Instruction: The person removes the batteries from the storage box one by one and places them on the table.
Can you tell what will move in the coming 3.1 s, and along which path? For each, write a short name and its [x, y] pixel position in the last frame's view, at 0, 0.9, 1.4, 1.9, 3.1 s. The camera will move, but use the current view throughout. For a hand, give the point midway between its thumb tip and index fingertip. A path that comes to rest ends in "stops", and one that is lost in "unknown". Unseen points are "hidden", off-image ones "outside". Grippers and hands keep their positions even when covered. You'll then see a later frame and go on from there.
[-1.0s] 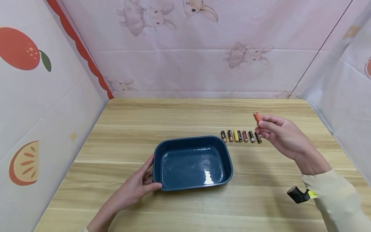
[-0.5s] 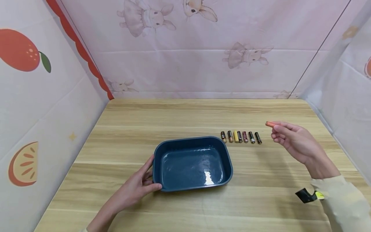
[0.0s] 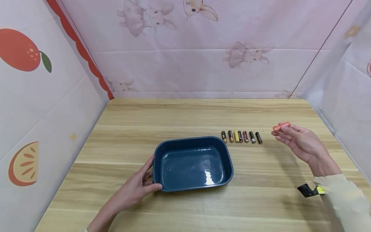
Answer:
orange battery: [281, 126] [270, 133] [268, 135] [266, 136] [266, 142]
right hand: [276, 128] [266, 135] [263, 136] [261, 138] [261, 144]

